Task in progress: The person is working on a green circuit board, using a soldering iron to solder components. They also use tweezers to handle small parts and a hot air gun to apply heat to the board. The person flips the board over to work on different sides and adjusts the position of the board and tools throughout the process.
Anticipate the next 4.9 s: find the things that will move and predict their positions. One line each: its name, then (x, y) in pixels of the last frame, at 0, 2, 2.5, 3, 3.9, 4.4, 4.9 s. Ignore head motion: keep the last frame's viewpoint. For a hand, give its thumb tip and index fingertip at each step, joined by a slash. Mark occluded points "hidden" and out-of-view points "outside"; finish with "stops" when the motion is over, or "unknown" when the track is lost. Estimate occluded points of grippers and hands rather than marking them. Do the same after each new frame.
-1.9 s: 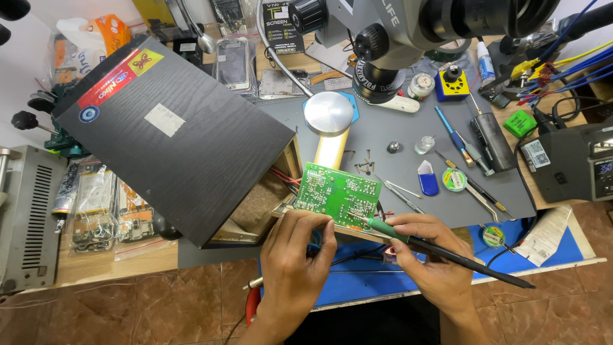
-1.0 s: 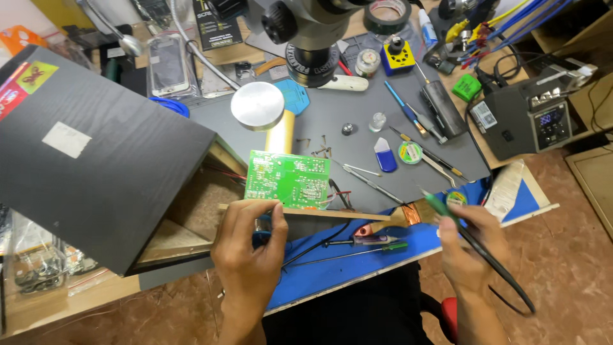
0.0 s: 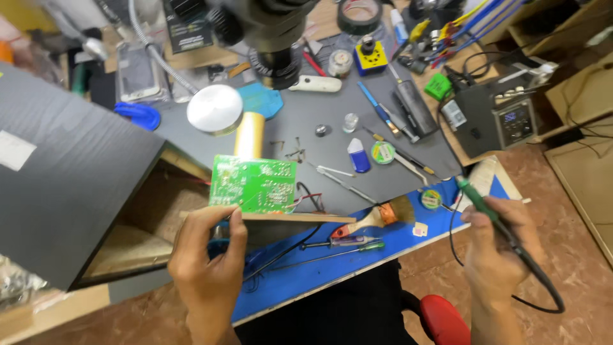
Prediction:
green-handled soldering iron: (496, 220) (584, 137) (594, 140) (588, 158) (374, 212) (357, 209) (359, 206)
blue spool of solder wire: (219, 240) hidden hidden hidden (213, 247) (219, 231) (249, 173)
right hand: (478, 217)/(492, 207) (560, 126)/(559, 121) (583, 132)/(576, 138) (581, 151)/(577, 156) (353, 215)/(359, 202) (337, 208)/(339, 194) (338, 204)/(342, 190)

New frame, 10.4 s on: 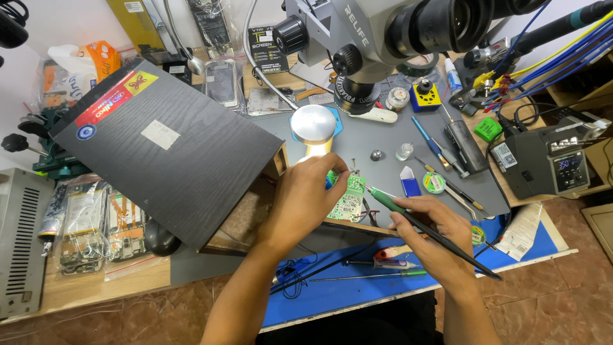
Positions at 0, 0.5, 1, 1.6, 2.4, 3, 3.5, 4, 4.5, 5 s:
green-handled soldering iron: (420, 224) (422, 224) (420, 226) (418, 226) (593, 217) outside hidden hidden hidden hidden
blue spool of solder wire: (329, 179) (327, 179) (325, 179) (326, 180) (343, 228) (369, 297) (382, 296) (420, 308) (444, 214) (434, 200)
wooden speaker panel with green circuit board and cardboard tube: (343, 208) (343, 208) (343, 208) (343, 208) (343, 208) (343, 208) (343, 208) (343, 208) (343, 208) (326, 230)
left hand: (346, 180)/(343, 180) (345, 178)/(341, 180) (342, 179)/(338, 180) (343, 180)/(338, 182) (382, 226)/(382, 217) (402, 297)/(397, 292) (401, 305)/(398, 280) (443, 327)/(428, 291) (353, 237)/(336, 219) (330, 263)/(318, 257)
right hand: (395, 220)/(396, 207) (399, 219)/(401, 207) (396, 221)/(398, 207) (392, 221)/(393, 206) (581, 212)/(595, 204) outside unknown

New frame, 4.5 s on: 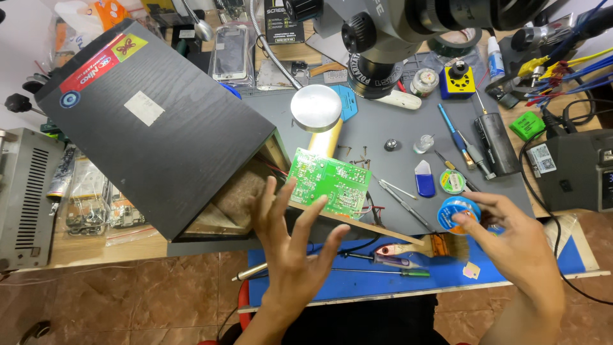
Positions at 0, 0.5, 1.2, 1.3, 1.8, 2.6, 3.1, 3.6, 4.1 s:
blue spool of solder wire: (458, 215) (448, 200) stops
wooden speaker panel with green circuit board and cardboard tube: (328, 196) (320, 222) (317, 231) (317, 231) (319, 231) (323, 233) (325, 234) (317, 241) (313, 247)
left hand: (348, 233)/(331, 212) (321, 256)/(310, 248) (317, 264)/(306, 256) (316, 263)/(307, 254) (318, 264)/(306, 253) (275, 258)/(241, 228) (276, 257)/(244, 228) (277, 267)/(224, 233) (275, 269)/(225, 236)
right hand: (459, 224)/(468, 201) (436, 210)/(440, 212) (372, 246)/(369, 237) (373, 249)/(372, 240) (380, 246)/(376, 220) (396, 258)/(409, 242) (396, 254)/(404, 236) (395, 243)/(390, 235) (384, 261)/(387, 255)

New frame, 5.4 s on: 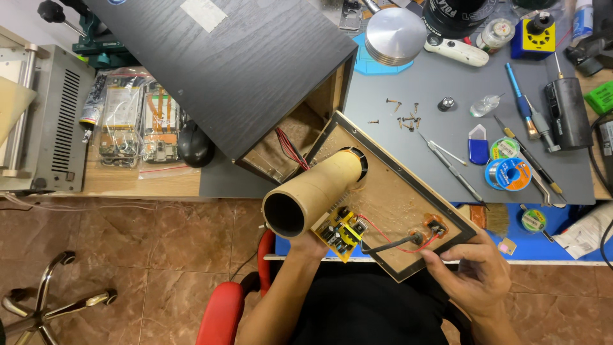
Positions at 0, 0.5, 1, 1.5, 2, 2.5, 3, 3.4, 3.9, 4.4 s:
wooden speaker panel with green circuit board and cardboard tube: (374, 201) (378, 205) (378, 209) (373, 204) (359, 206) (360, 204) (363, 210) (376, 204) (364, 191) (366, 193)
left hand: (302, 199)/(311, 181) (312, 195)/(328, 184) (315, 195)/(335, 187) (316, 209)/(301, 169) (318, 216)/(285, 175) (314, 208)/(292, 167) (284, 194)/(305, 166) (304, 162)/(326, 143) (316, 134)/(350, 127) (310, 137)/(352, 138)
right hand: (423, 255)/(451, 260) (429, 261)/(455, 265) (430, 272)/(453, 273) (455, 231)/(460, 224) (429, 228)/(427, 229) (424, 240)/(427, 232) (423, 257)/(443, 251) (416, 281)/(436, 276) (413, 258)/(431, 275) (410, 256)/(436, 253)

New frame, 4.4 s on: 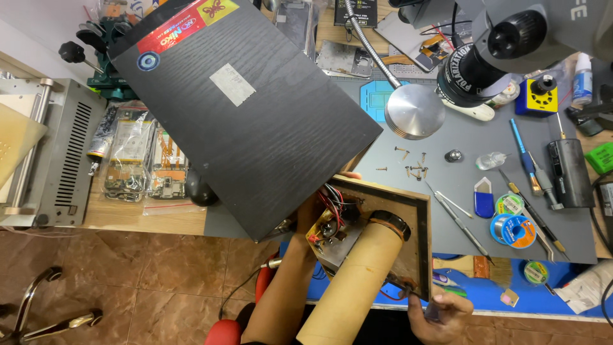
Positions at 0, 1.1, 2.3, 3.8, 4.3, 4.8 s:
wooden speaker panel with green circuit board and cardboard tube: (372, 240) (376, 238) (370, 241) (373, 240) (375, 235) (371, 220)
left hand: (319, 183)/(360, 184) (324, 181)/(354, 173) (308, 212)/(342, 193) (359, 261)/(306, 215) (367, 259)/(307, 212) (365, 241)/(310, 201)
right hand: (413, 305)/(441, 305) (419, 303)/(445, 302) (429, 289)/(430, 264) (409, 280)/(403, 287) (409, 277)/(398, 281) (409, 271)/(397, 287)

